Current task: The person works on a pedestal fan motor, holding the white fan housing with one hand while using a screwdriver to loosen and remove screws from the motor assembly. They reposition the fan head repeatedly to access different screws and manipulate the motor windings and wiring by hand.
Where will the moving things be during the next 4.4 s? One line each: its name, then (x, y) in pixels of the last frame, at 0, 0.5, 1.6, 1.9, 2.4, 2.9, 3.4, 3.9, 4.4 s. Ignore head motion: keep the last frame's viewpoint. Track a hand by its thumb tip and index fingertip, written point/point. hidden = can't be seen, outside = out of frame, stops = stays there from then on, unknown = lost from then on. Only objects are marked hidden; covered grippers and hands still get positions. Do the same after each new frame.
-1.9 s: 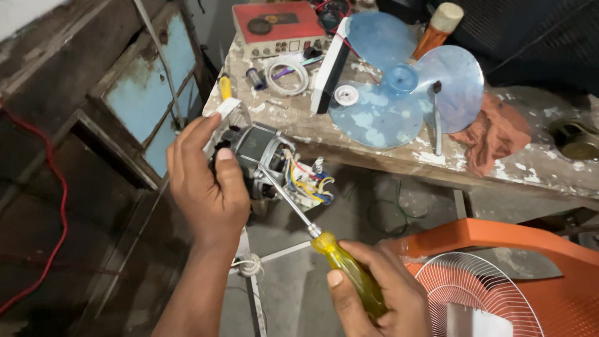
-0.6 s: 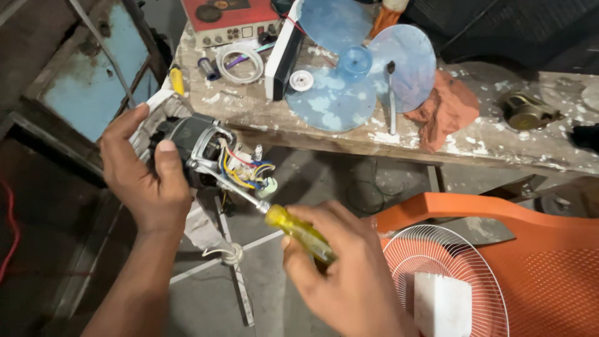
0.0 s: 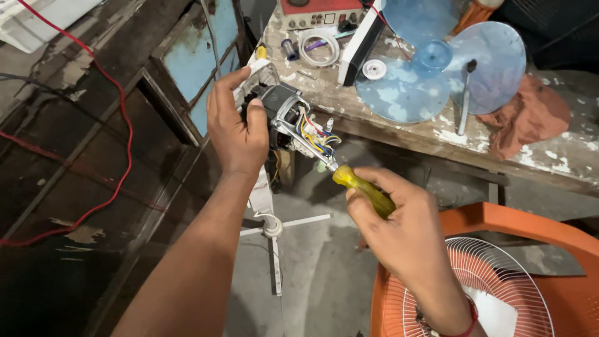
yellow-handled screwdriver: (343, 175) (340, 178) (327, 183) (333, 184) (331, 182) (329, 183) (325, 182) (335, 170) (334, 173)
left hand: (252, 104)/(244, 74) (248, 105)/(241, 76) (246, 108)/(240, 76) stops
right hand: (352, 196)/(348, 179) (352, 197)/(352, 177) (334, 210)/(343, 175) (338, 211)/(347, 178) (335, 208)/(345, 175) (346, 183)/(326, 202) (327, 191)/(319, 208) (334, 180)/(342, 168) (341, 191)/(348, 177)

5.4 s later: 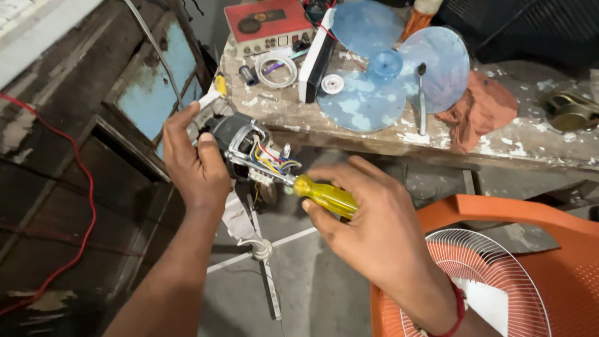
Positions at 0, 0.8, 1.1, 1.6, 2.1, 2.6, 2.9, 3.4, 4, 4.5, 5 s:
yellow-handled screwdriver: (302, 185) (299, 196) (300, 194) (303, 198) (310, 197) (312, 191) stops
left hand: (203, 141)/(195, 108) (203, 141)/(197, 109) (205, 142)/(197, 110) (208, 140)/(198, 109) (226, 153)/(219, 127) (235, 162)/(209, 156) (235, 162)/(243, 175) (233, 164)/(240, 171) (233, 156)/(240, 173) (236, 156)/(244, 172) (241, 159)/(245, 173)
right hand: (308, 202)/(314, 174) (323, 195)/(318, 183) (321, 217)/(315, 188) (331, 211)/(324, 207) (335, 202)/(330, 201) (328, 216)/(327, 181) (334, 202)/(326, 194) (334, 197)/(340, 199) (329, 201)/(332, 189) (328, 201)/(334, 200) (325, 198)/(335, 203)

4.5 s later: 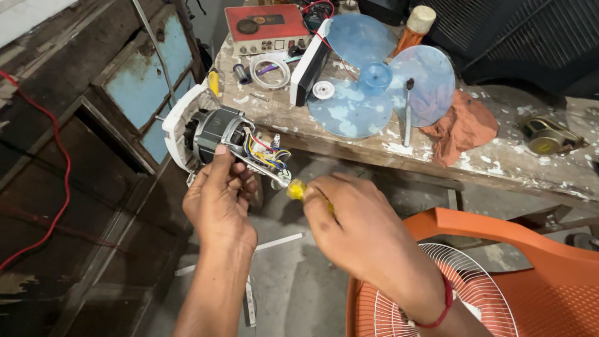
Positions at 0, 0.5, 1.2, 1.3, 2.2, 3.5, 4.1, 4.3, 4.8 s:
yellow-handled screwdriver: (296, 189) (296, 189) (296, 191) (298, 188) (302, 184) (304, 180) (250, 206) (217, 204) (227, 200)
left hand: (220, 149)/(227, 166) (226, 153)/(229, 167) (225, 152)/(230, 165) (227, 153)/(230, 166) (226, 154)/(231, 165) (224, 154)/(232, 166) (208, 185)/(244, 185) (182, 175)/(216, 183) (196, 146)/(221, 161)
right hand: (307, 198)/(313, 198) (305, 196)/(314, 202) (306, 210)/(310, 183) (302, 207)/(309, 175) (314, 205)/(322, 182) (316, 200)/(319, 174) (257, 233)/(265, 209) (248, 197)/(252, 185) (246, 164)/(240, 143)

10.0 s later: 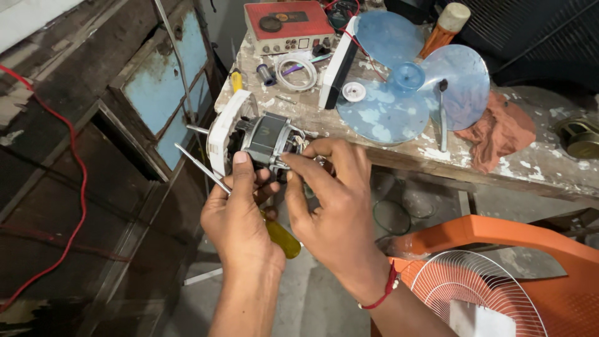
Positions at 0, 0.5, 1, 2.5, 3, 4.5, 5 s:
yellow-handled screwdriver: (261, 214) (268, 221) (268, 223) (268, 222) (254, 246) (445, 324) (348, 202)
pedestal fan motor with white housing: (265, 139) (266, 139) (267, 140) (268, 141) (289, 136) stops
long metal motor screw: (280, 165) (283, 164) (285, 164) (309, 167) (298, 174) (485, 216) (385, 139)
left hand: (238, 157)/(251, 179) (239, 156)/(252, 176) (240, 155)/(252, 174) (243, 152)/(254, 168) (226, 132)/(270, 140) (471, 225)/(467, 224) (346, 174)/(335, 163)
right hand: (293, 179)/(289, 158) (291, 177)/(290, 159) (291, 177)/(292, 159) (328, 184)/(335, 167) (344, 186)/(322, 197) (532, 273)/(505, 246) (377, 139)/(374, 132)

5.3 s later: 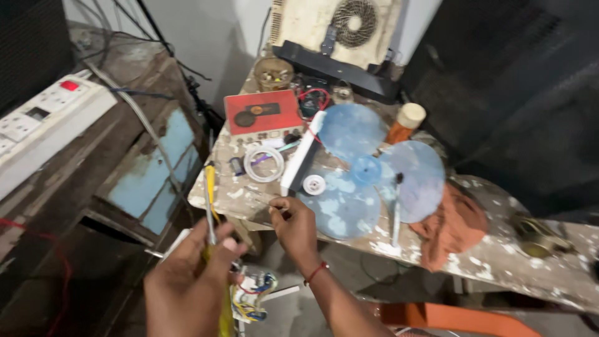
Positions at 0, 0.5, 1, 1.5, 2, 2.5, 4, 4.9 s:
yellow-handled screwdriver: (213, 255) (184, 233) (185, 233) (226, 248) (244, 266) (274, 251) (243, 272) (289, 263)
pedestal fan motor with white housing: (236, 288) (236, 288) (236, 288) (236, 288) (236, 288) (211, 270) (207, 269) (212, 262)
long metal motor screw: (278, 209) (254, 194) hidden hidden hidden hidden hidden hidden
left hand: (232, 242)/(222, 220) (200, 223)/(194, 206) (177, 209)/(192, 204) (216, 231)/(215, 212) (154, 277)/(160, 264) (216, 272)/(188, 237) (210, 262)/(187, 233) (209, 250)/(189, 224)
right hand: (273, 209)/(273, 202) (259, 206)/(258, 193) (224, 200)/(226, 193) (232, 266)/(227, 236) (263, 285)/(248, 267) (243, 282)/(268, 260) (227, 300)/(234, 252) (267, 265)/(287, 256)

